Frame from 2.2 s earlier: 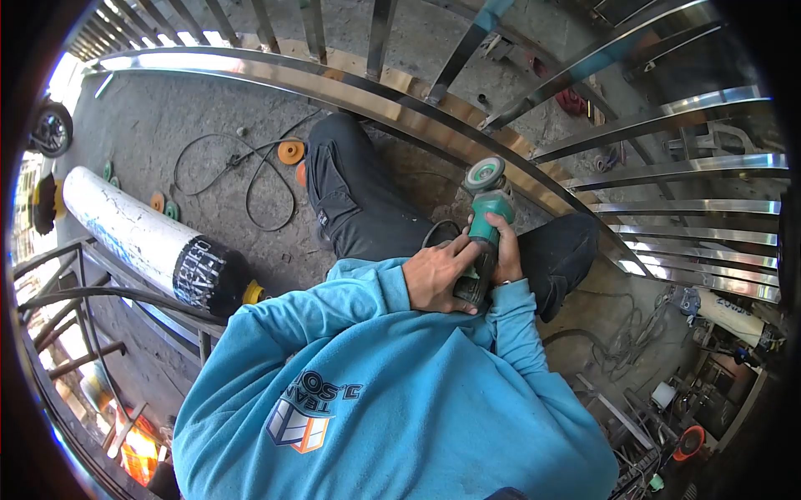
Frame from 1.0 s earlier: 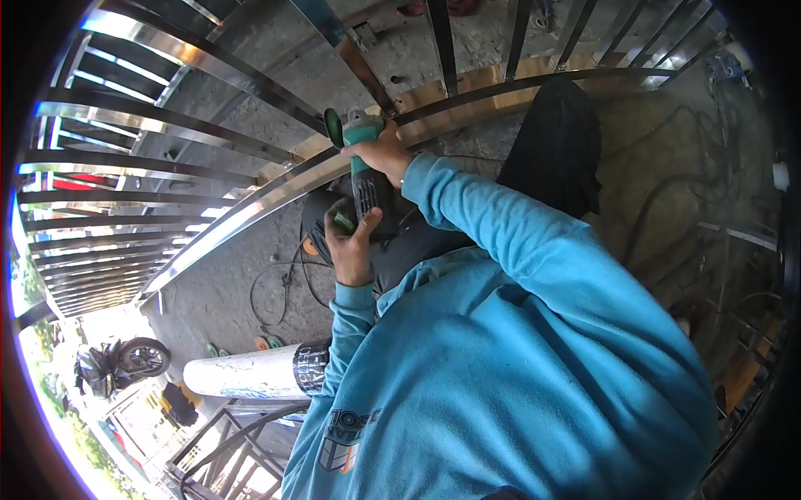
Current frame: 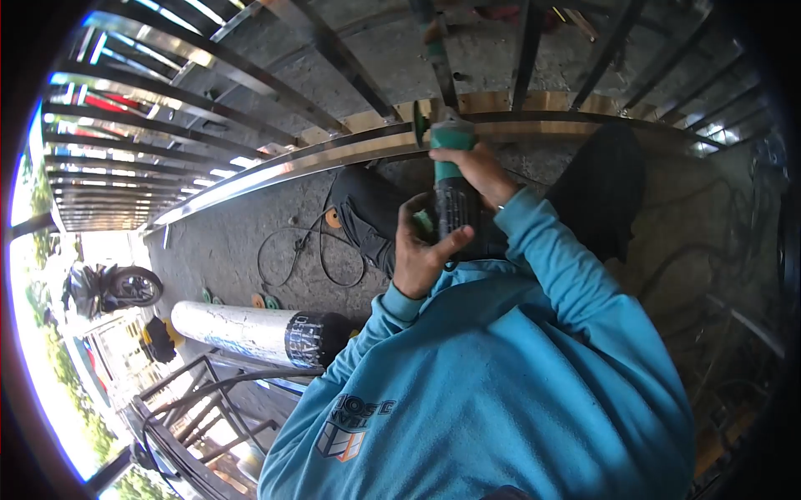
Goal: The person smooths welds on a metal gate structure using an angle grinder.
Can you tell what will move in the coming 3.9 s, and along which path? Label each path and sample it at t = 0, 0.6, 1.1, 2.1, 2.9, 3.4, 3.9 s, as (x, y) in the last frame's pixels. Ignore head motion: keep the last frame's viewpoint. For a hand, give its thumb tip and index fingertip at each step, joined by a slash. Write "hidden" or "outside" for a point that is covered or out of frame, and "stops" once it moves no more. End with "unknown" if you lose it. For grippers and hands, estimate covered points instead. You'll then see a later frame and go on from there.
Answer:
green angle grinder: (453, 181) (428, 160) (425, 161) (451, 182) (419, 162) (402, 172) (392, 176)
green polishing compound block: (423, 222) (400, 203) (397, 205) (424, 224) (387, 205) (352, 215) (335, 218)
left hand: (467, 231)/(433, 195) (440, 203)/(413, 175) (435, 204)/(413, 181) (467, 232)/(433, 195) (425, 204)/(400, 183) (389, 212)/(362, 193) (372, 217)/(347, 198)
right hand: (430, 154)/(432, 145) (408, 135)/(438, 123) (406, 138)/(443, 121) (434, 153)/(436, 149) (406, 132)/(414, 134) (399, 140)/(420, 136) (389, 150)/(414, 146)

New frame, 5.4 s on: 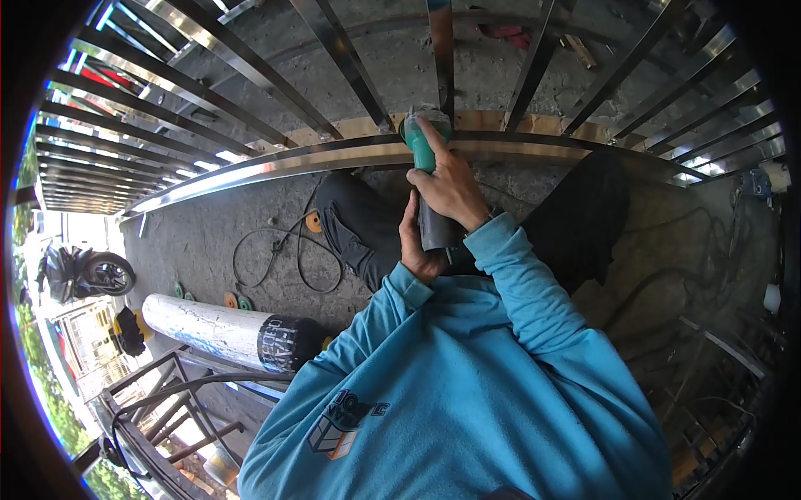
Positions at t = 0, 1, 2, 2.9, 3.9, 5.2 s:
green angle grinder: (429, 172) (425, 169) (424, 199) (447, 198) (489, 224) (482, 224)
green polishing compound block: hidden hidden hidden (409, 244) hidden (456, 168)
left hand: (408, 195)/(441, 187) (407, 187)/(439, 179) (399, 237)/(436, 225) (437, 241)/(424, 220) (425, 196)/(422, 163) (470, 179)/(463, 154)
right hand: (415, 174)/(424, 116) (410, 165)/(417, 112) (412, 214)/(423, 150) (437, 202)/(465, 158) (481, 207)/(501, 191) (476, 205)/(494, 187)

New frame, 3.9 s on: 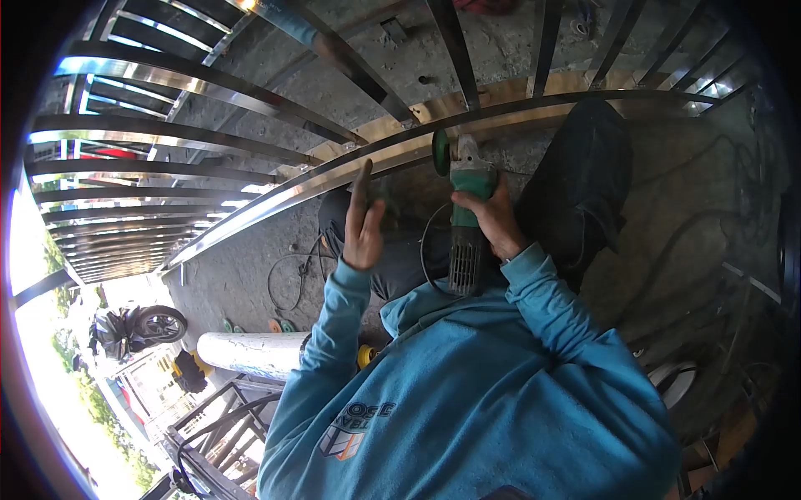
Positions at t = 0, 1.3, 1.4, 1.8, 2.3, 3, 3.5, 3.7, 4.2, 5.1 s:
green angle grinder: (469, 210) (464, 211) (464, 210) (464, 210) (474, 205) (449, 202) (379, 200) (372, 217) (423, 194) (435, 158)
green polishing compound block: hidden (415, 164) (415, 163) (419, 165) (435, 244) hidden hidden hidden hidden hidden
left hand: (382, 203)/(379, 170) (434, 170)/(418, 148) (433, 171)/(420, 149) (431, 174)/(423, 153) (464, 273)/(450, 225) (466, 300)/(441, 275) (381, 226)/(404, 217) (395, 229)/(404, 214) (401, 202)/(425, 183) (416, 148)/(432, 146)
right hand: (452, 196)/(478, 171) (449, 194)/(471, 169) (449, 194)/(469, 169) (449, 195)/(470, 169) (463, 191)/(462, 181) (438, 203)/(453, 163) (399, 231)/(392, 162) (408, 243)/(387, 190) (451, 256)/(441, 197) (468, 195)/(462, 159)

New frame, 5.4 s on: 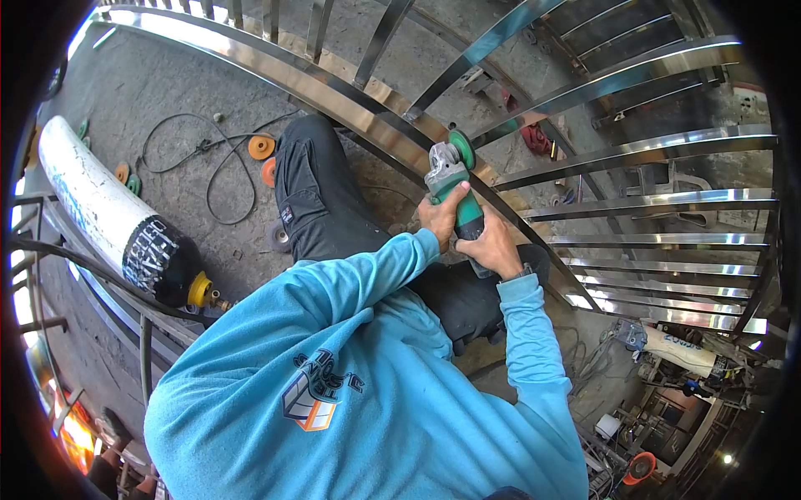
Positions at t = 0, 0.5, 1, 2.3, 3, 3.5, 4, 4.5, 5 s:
green angle grinder: (461, 200) (456, 199) (444, 193) (425, 214) (433, 196) (430, 187) (482, 238) (485, 243) (482, 236)
left hand: (464, 184)/(457, 188) (461, 182)/(456, 187) (453, 171)/(445, 179) (425, 194)/(428, 203) (436, 172)/(437, 183) (442, 163)/(431, 172) (488, 223)/(480, 228) (494, 228)/(485, 231) (490, 219)/(480, 223)
right hand: (461, 243)/(475, 220) (452, 241)/(470, 217) (431, 229)/(456, 211) (418, 257)/(446, 236) (425, 232)/(453, 213) (411, 218)/(443, 208) (474, 278)/(497, 261) (473, 279)/(497, 262) (468, 270)/(493, 254)

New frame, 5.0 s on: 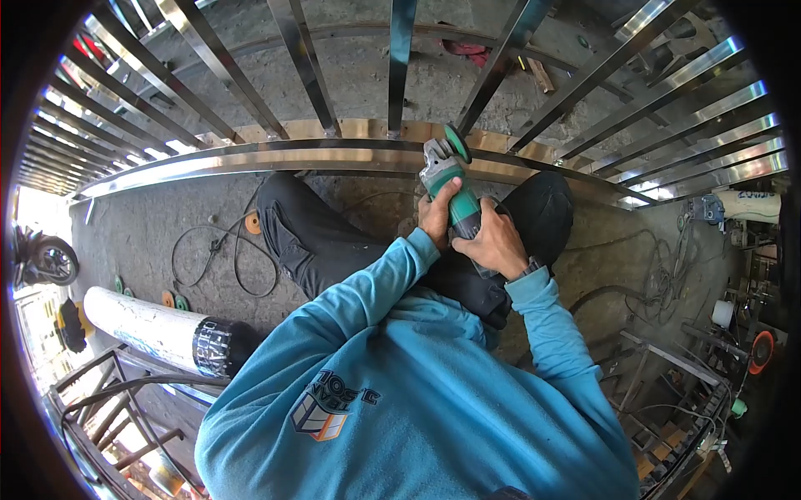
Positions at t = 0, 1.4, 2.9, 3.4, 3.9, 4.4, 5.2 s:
green angle grinder: (459, 199) (429, 185) (429, 221) (377, 215) (358, 175) (358, 176) (334, 182)
left hand: (455, 179)/(457, 184) (434, 155)/(430, 168) (440, 218)/(426, 212) (380, 212)/(377, 203) (350, 163)/(357, 165) (350, 165)/(359, 164) (323, 162)/(335, 163)
right hand: (458, 242)/(483, 210) (405, 211)/(444, 197) (426, 278)/(452, 234) (387, 268)/(397, 214) (377, 207)/(375, 164) (380, 210)/(379, 170) (343, 217)/(358, 173)

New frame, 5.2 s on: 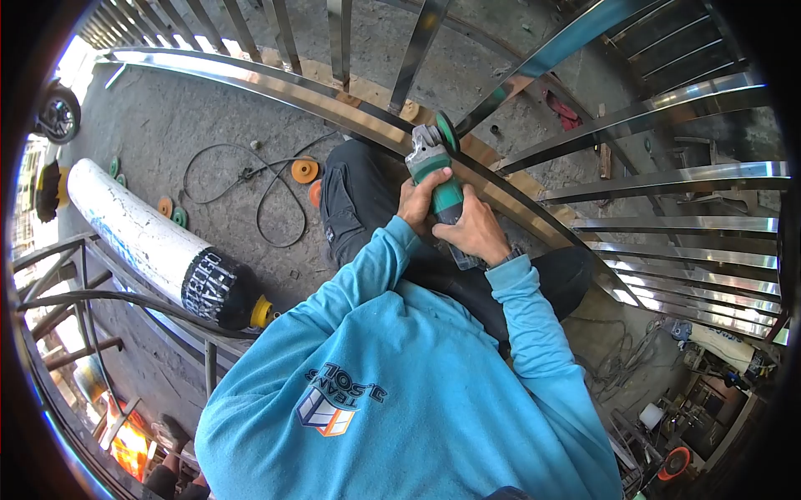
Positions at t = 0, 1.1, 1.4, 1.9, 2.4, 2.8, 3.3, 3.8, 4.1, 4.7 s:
green angle grinder: (442, 190) (425, 192) (418, 216) (417, 185) (412, 177) (409, 165) (413, 201) (385, 238) (363, 231) (363, 230)
left hand: (446, 170)/(445, 171) (427, 174)/(433, 176) (420, 198)/(428, 201) (425, 162)/(427, 170) (423, 148)/(422, 159) (426, 141)/(420, 152) (419, 178)/(422, 183) (382, 226)/(396, 227) (355, 225)/(373, 221) (349, 221)/(366, 211)
right hand: (441, 229)/(463, 192) (410, 229)/(446, 201) (410, 259)/(443, 223) (399, 216)/(436, 197) (386, 200)/(428, 188) (380, 186)/(420, 179) (389, 235)/(431, 206) (387, 282)/(417, 241) (373, 284)/(397, 236) (378, 281)/(401, 226)

